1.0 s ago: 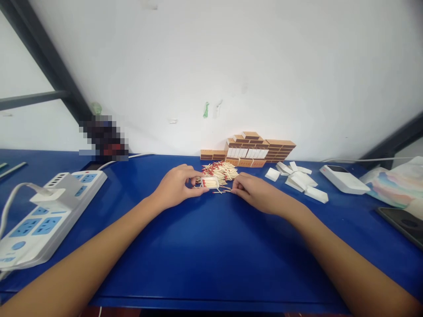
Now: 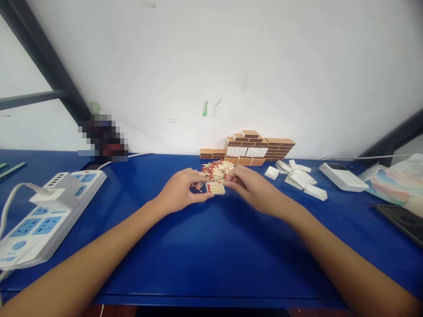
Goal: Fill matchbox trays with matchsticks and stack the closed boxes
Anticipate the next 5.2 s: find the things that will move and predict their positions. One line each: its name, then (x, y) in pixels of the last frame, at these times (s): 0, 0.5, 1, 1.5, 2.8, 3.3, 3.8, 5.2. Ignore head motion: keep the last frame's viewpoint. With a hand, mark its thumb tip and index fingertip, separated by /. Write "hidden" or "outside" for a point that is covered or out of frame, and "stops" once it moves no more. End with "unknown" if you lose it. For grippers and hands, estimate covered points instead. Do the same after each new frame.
white matchbox tray with matches: (215, 188) (218, 193) (219, 192) (209, 177) (206, 177) (218, 191) (216, 188) (222, 193)
left hand: (213, 195)/(211, 185) (217, 200)/(215, 190) (216, 198)/(214, 188) (205, 184)/(204, 176) (203, 183)/(201, 176) (216, 198)/(214, 188) (216, 197)/(213, 186) (218, 202)/(218, 190)
right hand: (228, 182)/(231, 186) (222, 191)/(226, 196) (226, 185)/(225, 190) (231, 186)/(230, 188) (224, 187)/(228, 191) (223, 185)/(225, 189) (224, 188)/(226, 191) (226, 185)/(227, 190)

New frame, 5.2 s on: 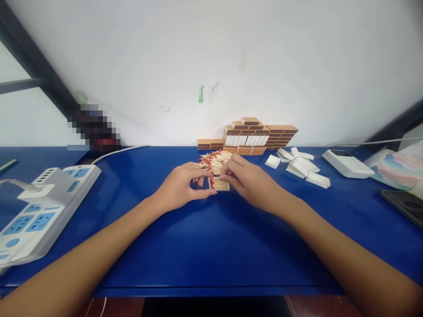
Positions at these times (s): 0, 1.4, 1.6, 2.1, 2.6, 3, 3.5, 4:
white matchbox tray with matches: (219, 184) (211, 172) (210, 171) (212, 175) (216, 181) (215, 179) (211, 168) (209, 165)
left hand: (216, 194)/(215, 181) (204, 178)/(204, 167) (205, 178)/(204, 166) (211, 182)/(210, 172) (215, 190)/(214, 179) (214, 187)/(212, 176) (210, 176)/(207, 166) (206, 171)/(203, 162)
right hand: (224, 177)/(225, 181) (227, 168)/(224, 171) (225, 173)/(212, 171) (220, 178)/(213, 178) (220, 182)/(220, 184) (222, 180)/(221, 183) (225, 176)/(212, 174) (221, 177)/(211, 166)

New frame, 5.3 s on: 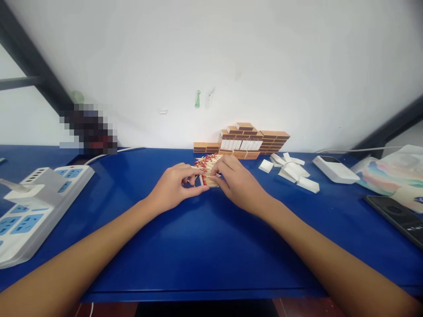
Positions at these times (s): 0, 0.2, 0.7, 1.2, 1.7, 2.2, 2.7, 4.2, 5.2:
white matchbox tray with matches: (209, 180) (210, 181) (209, 181) (207, 172) (206, 171) (205, 170) (203, 168) (203, 173) hidden
brown matchbox sleeve: (282, 134) (282, 134) (282, 134) (282, 134) (282, 134) (282, 132) hidden (206, 172) (213, 142)
left hand: (207, 188)/(207, 177) (208, 189)/(209, 177) (207, 188)/(207, 177) (202, 179)/(201, 170) (202, 178)/(200, 169) (200, 178)/(200, 166) (199, 175)/(198, 163) (200, 179)/(198, 166) (202, 147)/(201, 148)
right hand: (214, 175)/(213, 178) (213, 176)/(212, 180) (214, 177)/(213, 180) (223, 168)/(219, 169) (281, 139)/(279, 143) (284, 132)/(289, 138) unknown

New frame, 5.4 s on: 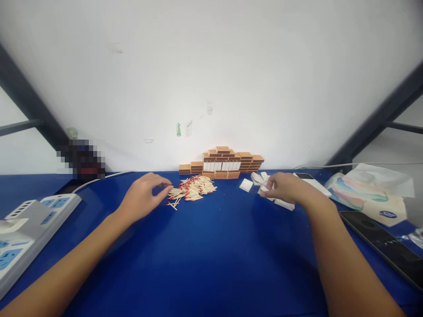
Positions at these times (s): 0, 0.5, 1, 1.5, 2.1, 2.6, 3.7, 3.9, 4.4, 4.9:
white matchbox tray: (267, 193) (195, 221) (190, 220) (191, 219) (190, 216) (188, 213) (191, 220) (190, 217) stops
small bunch of matchsticks: hidden hidden hidden hidden (209, 191) (199, 201) (192, 223) (192, 221) hidden hidden
left hand: (171, 187)/(172, 187) (188, 229)/(187, 208) (191, 233)/(187, 219) (191, 225)/(188, 217) (189, 223)/(186, 215) (187, 220)/(184, 212) (189, 225)/(188, 216) (188, 224)/(187, 215) stops
right hand: (261, 192)/(270, 190) (201, 226)/(202, 229) (211, 194)/(212, 193) (203, 192)/(210, 189) (212, 191)/(214, 193) (203, 204)/(207, 206) (197, 220)/(199, 224) (206, 201)/(209, 205) (212, 194)/(214, 194) (213, 197)/(217, 199)

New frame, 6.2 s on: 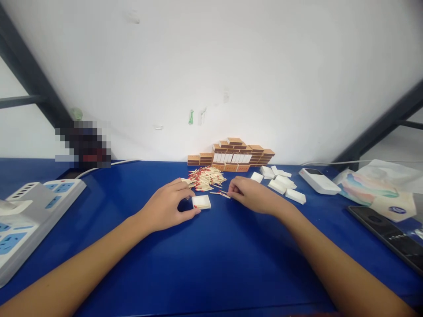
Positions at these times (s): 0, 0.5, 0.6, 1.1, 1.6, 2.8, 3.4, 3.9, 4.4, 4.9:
small bunch of matchsticks: (224, 194) (223, 194) (223, 194) (222, 195) (216, 196) (203, 204) hidden hidden hidden hidden
right hand: (230, 190)/(233, 195) (228, 193)/(230, 198) (229, 193)/(230, 198) (227, 194)/(230, 199) (221, 194)/(222, 199) (214, 196)/(217, 200) (207, 189)/(205, 190) (223, 178)/(222, 180) (218, 186)/(222, 188) (221, 187)/(224, 191)

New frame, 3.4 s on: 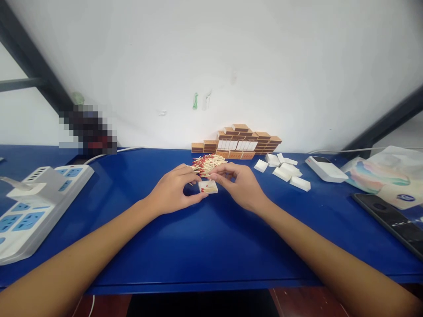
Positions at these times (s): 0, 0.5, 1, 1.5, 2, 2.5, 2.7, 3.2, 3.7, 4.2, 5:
small bunch of matchsticks: hidden hidden (220, 172) (219, 174) (219, 173) (218, 173) (221, 172) (215, 173) (215, 177) (206, 190) (208, 192)
right hand: (211, 174)/(210, 176) (227, 164)/(226, 167) (222, 173)/(226, 175) (225, 173)/(228, 177) (223, 174)/(224, 176) (223, 174)/(226, 177) (225, 172)/(229, 178) (214, 174)/(223, 181) (223, 174)/(227, 180) (211, 186)/(211, 190) (210, 177)/(211, 179)

